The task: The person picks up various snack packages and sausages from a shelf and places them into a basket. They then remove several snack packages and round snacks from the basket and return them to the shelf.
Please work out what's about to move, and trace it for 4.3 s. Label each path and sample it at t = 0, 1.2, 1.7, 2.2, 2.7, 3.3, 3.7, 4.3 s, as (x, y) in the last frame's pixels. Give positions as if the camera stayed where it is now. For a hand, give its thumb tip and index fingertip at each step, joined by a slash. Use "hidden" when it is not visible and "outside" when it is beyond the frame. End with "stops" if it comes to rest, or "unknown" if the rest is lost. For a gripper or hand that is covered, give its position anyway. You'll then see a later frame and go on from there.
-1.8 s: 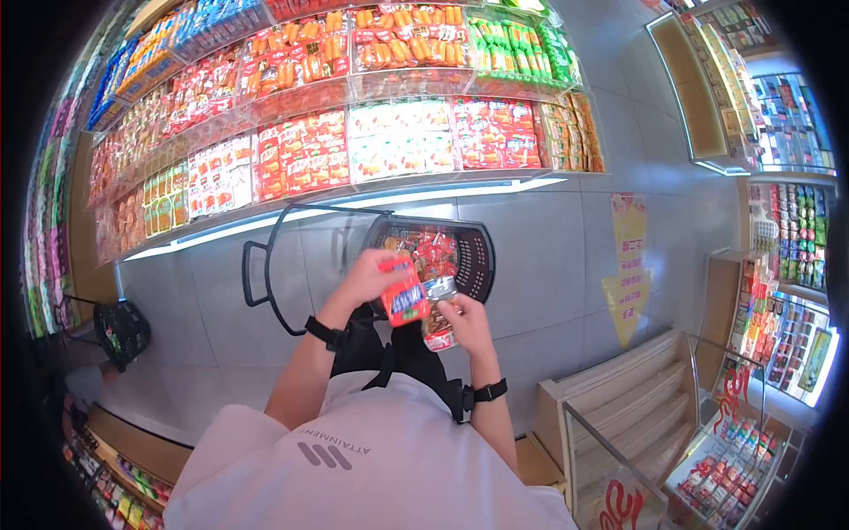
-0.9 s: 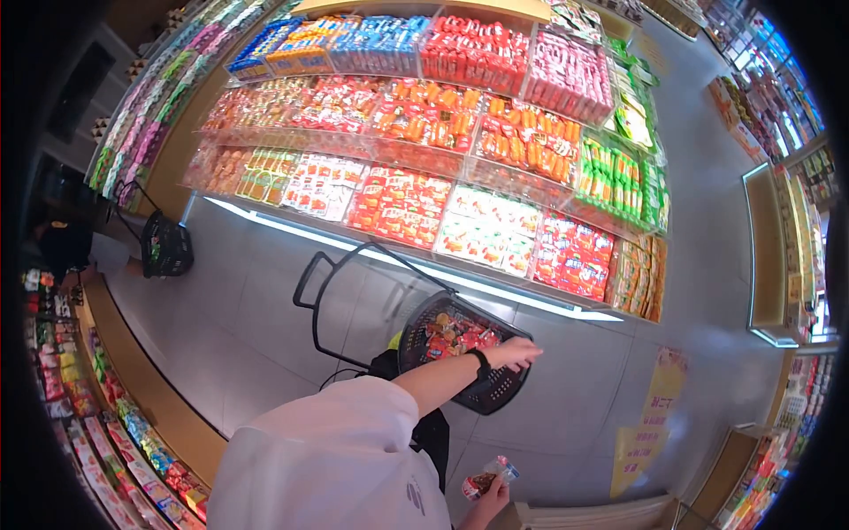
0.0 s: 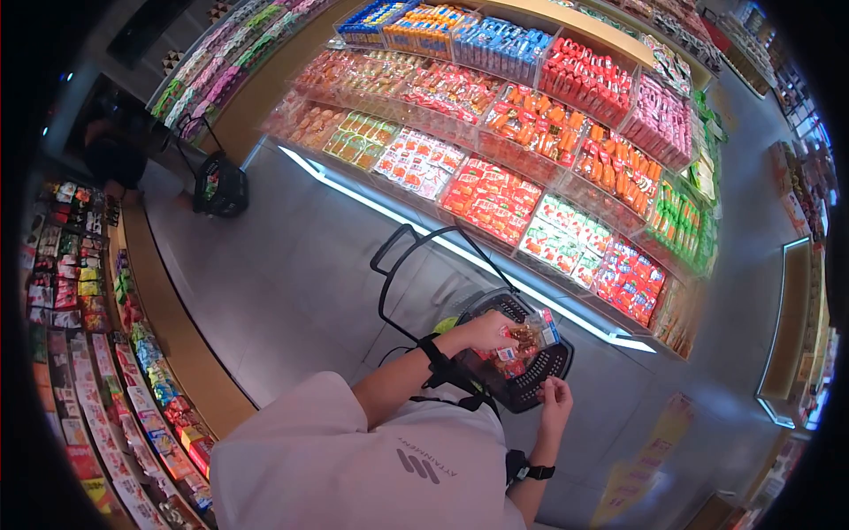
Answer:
clear packet of brown snack: (528, 337) (471, 318) (496, 320) hidden hidden hidden hidden hidden
tan sausage in clear wrapper: hidden (501, 343) (491, 345) (475, 345) (487, 333) (357, 307) (221, 258) (210, 286)
tan sausage in clear wrapper: hidden hidden hidden hidden (517, 339) (378, 320) (238, 261) (247, 174)
left hand: (515, 341)/(519, 330) (465, 321)/(463, 318) (489, 343)/(497, 323) (474, 348)/(472, 345) (489, 336)/(489, 336) (366, 321)/(368, 294) (225, 262)/(226, 244) (205, 284)/(214, 276)
right hand: (550, 380)/(548, 380) (502, 348)/(508, 342) (497, 347)/(498, 346) (516, 346)/(529, 352) (513, 339)/(519, 340) (387, 338)/(370, 314) (238, 271)/(248, 261) (243, 185)/(250, 181)

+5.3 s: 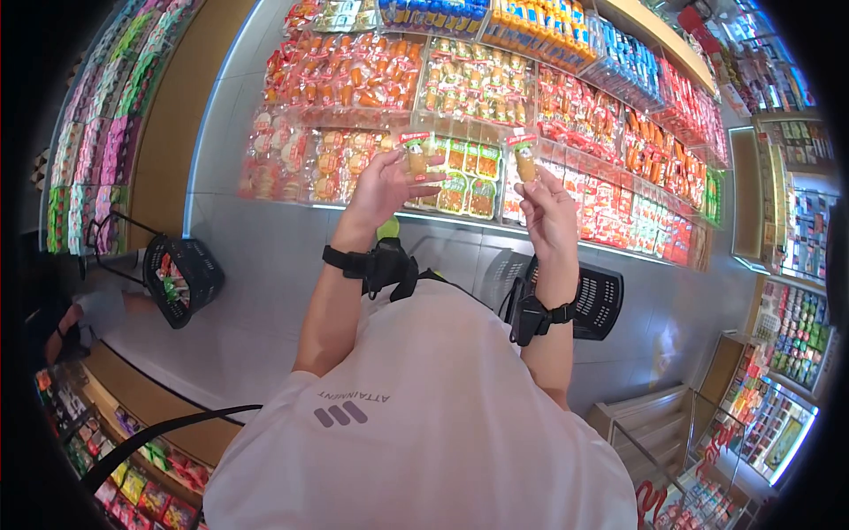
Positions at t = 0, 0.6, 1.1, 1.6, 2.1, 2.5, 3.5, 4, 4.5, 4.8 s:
tan sausage in clear wrapper: (417, 156) (442, 92) (464, 95) (461, 99) (435, 94) (443, 91) hidden hidden hidden hidden
tan sausage in clear wrapper: (525, 162) (530, 161) (552, 142) (539, 130) (508, 96) (502, 98) hidden hidden hidden hidden
left hand: (399, 147)/(428, 143) (433, 85)/(441, 87) (464, 88)/(464, 87) (448, 91)/(451, 91) (423, 95)/(421, 93) (427, 89)/(428, 89) (474, 116)/(458, 106) (459, 108)/(456, 92) unknown
right hand: (530, 184)/(531, 169) (547, 157)/(539, 154) (568, 147)/(564, 142) (555, 130)/(553, 130) (516, 85)/(515, 90) (516, 96)/(525, 94) (534, 290)/(541, 291) (492, 311)/(508, 314) (490, 308)/(492, 306) (506, 335)/(515, 330)

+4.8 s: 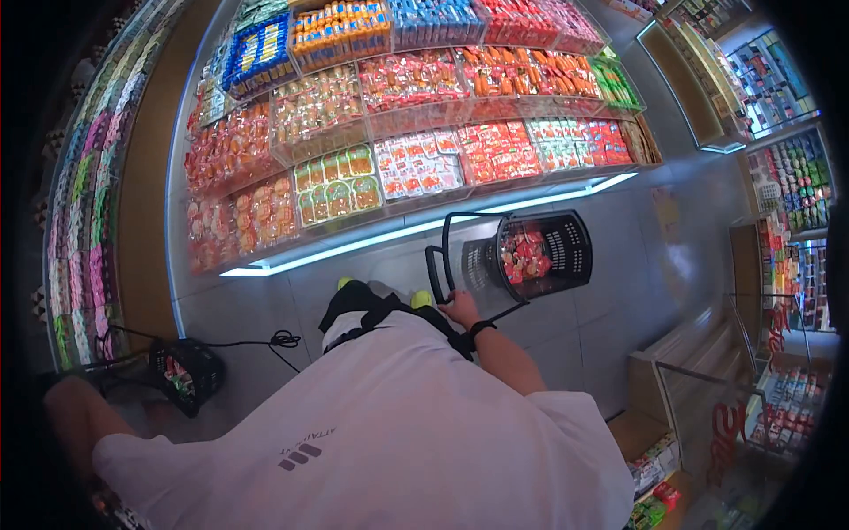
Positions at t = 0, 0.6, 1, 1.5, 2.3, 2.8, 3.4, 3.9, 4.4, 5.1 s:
tan sausage in clear wrapper: hidden hidden hidden hidden hidden hidden (539, 262) (527, 276) (527, 276) (520, 276)
right hand: (440, 306)/(451, 298) (462, 371)/(464, 372) (524, 384)/(527, 378) (704, 421)/(708, 414) (578, 256)/(578, 255) (537, 254)/(531, 247) (539, 255)/(535, 258) (513, 256)/(505, 249) (507, 250)/(510, 241) (502, 249)/(504, 247)

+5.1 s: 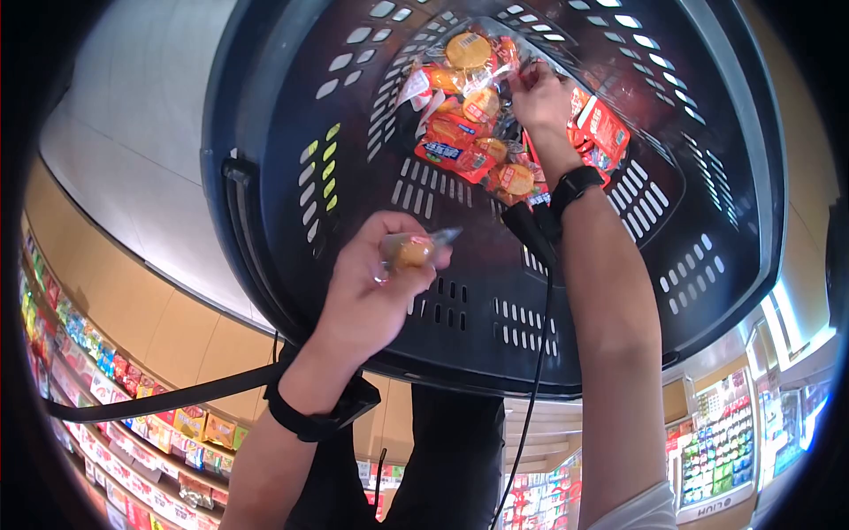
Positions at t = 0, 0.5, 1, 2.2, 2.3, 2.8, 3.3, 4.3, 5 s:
clear packet of brown snack: hidden hidden hidden (515, 184) (526, 190) (592, 426) hidden hidden hidden
red sausage in clear wrapper: (517, 73) (435, 244) (441, 292) (448, 320) (453, 319) outside hidden hidden hidden
red sausage in clear wrapper: hidden hidden (400, 296) (410, 310) (409, 306) outside hidden hidden hidden
left hand: (429, 266)/(423, 234) (462, 282)/(454, 205) (454, 312)/(443, 251) (454, 331)/(445, 285) (455, 327)/(449, 283) outside/(377, 528) unknown
right hand: (512, 79)/(524, 80) (473, 293)/(482, 284) (470, 129)/(468, 101) (533, 185)/(536, 174) (549, 187)/(548, 176) (626, 451)/(630, 410) unknown

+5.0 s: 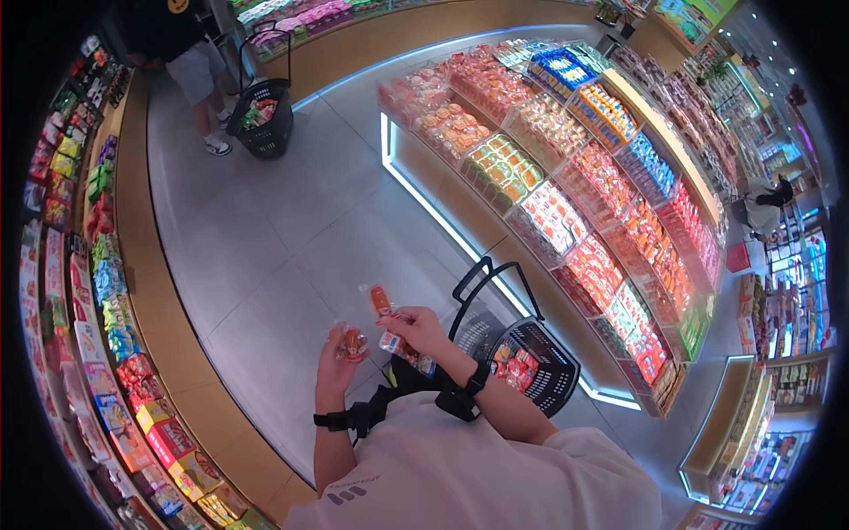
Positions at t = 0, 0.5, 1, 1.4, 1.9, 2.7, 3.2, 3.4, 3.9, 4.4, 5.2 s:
clear packet of brown snack: (409, 352) (494, 235) (543, 181) (557, 173) (598, 204) (579, 175) (563, 161) (571, 162) (567, 139) (535, 93) (502, 135)
tan sausage in clear wrapper: hidden hidden (436, 113) (478, 90) (504, 102) (512, 110) (509, 105) (505, 109) (466, 104) (452, 69) (480, 53)
red sausage in clear wrapper: (379, 301) (515, 197) (560, 158) (567, 156) (608, 187) (582, 155) (570, 149) (573, 144) (568, 124) (538, 81) hidden
red sausage in clear wrapper: (352, 342) (343, 191) (447, 126) (488, 101) (512, 113) (525, 120) (522, 115) (519, 120) (481, 113) (466, 75) (490, 66)
left hand: (336, 336)/(348, 327) (336, 185)/(342, 183) (444, 118)/(448, 120) (485, 94)/(485, 98) (511, 106)/(510, 111) (523, 115)/(521, 117) (519, 110)/(517, 110) (515, 114)/(512, 115) (478, 107)/(473, 108) (462, 71)/(462, 72) (488, 54)/(485, 54)
right hand: (386, 320)/(389, 324) (506, 206)/(497, 213) (555, 164)/(547, 173) (566, 154)/(563, 170) (606, 187)/(602, 198) (582, 159)/(577, 165) (570, 147)/(564, 150) (574, 141)/(570, 157) (567, 124)/(574, 136) (533, 82)/(540, 93) (510, 123)/(507, 133)

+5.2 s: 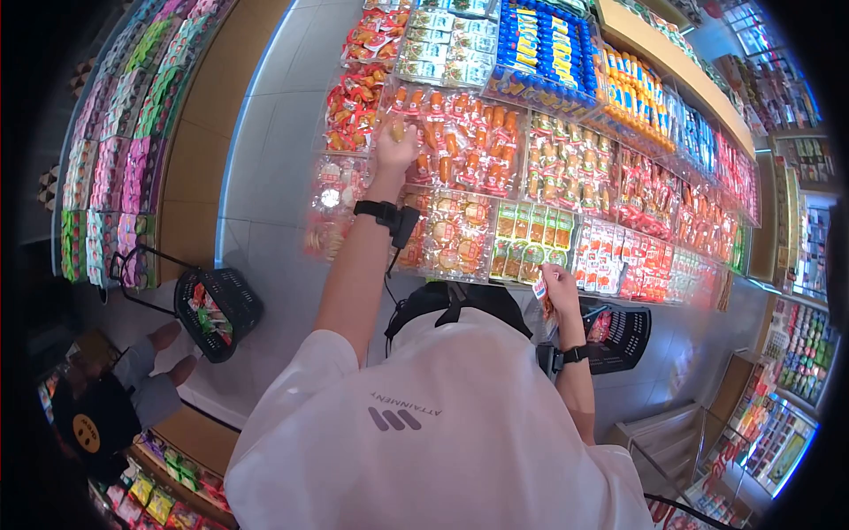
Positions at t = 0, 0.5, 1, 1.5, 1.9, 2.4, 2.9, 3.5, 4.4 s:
clear packet of brown snack: (545, 299) (543, 296) (554, 277) (565, 282) (575, 252) (574, 251) (585, 363) (615, 390) (597, 409)
tan sausage in clear wrapper: (397, 130) (455, 151) (562, 223) (577, 232) (579, 209) hidden hidden hidden hidden
red sausage in clear wrapper: (461, 192) (473, 155) (462, 138) (455, 136) hidden hidden hidden hidden hidden
left hand: (415, 127)/(406, 120) (435, 128)/(464, 132) (479, 143)/(456, 135) (458, 140)/(435, 147) (449, 138)/(438, 141) (464, 145)/(440, 144) (429, 118)/(422, 117) (408, 111)/(400, 104) (589, 423)/(592, 416)
right hand: (542, 264)/(540, 270) (540, 258)/(539, 259) (560, 236)/(551, 242) (574, 243)/(564, 248) (578, 221)/(569, 225) (577, 218)/(571, 220) (608, 338)/(600, 343) (641, 374)/(632, 373) (619, 410)/(611, 406)

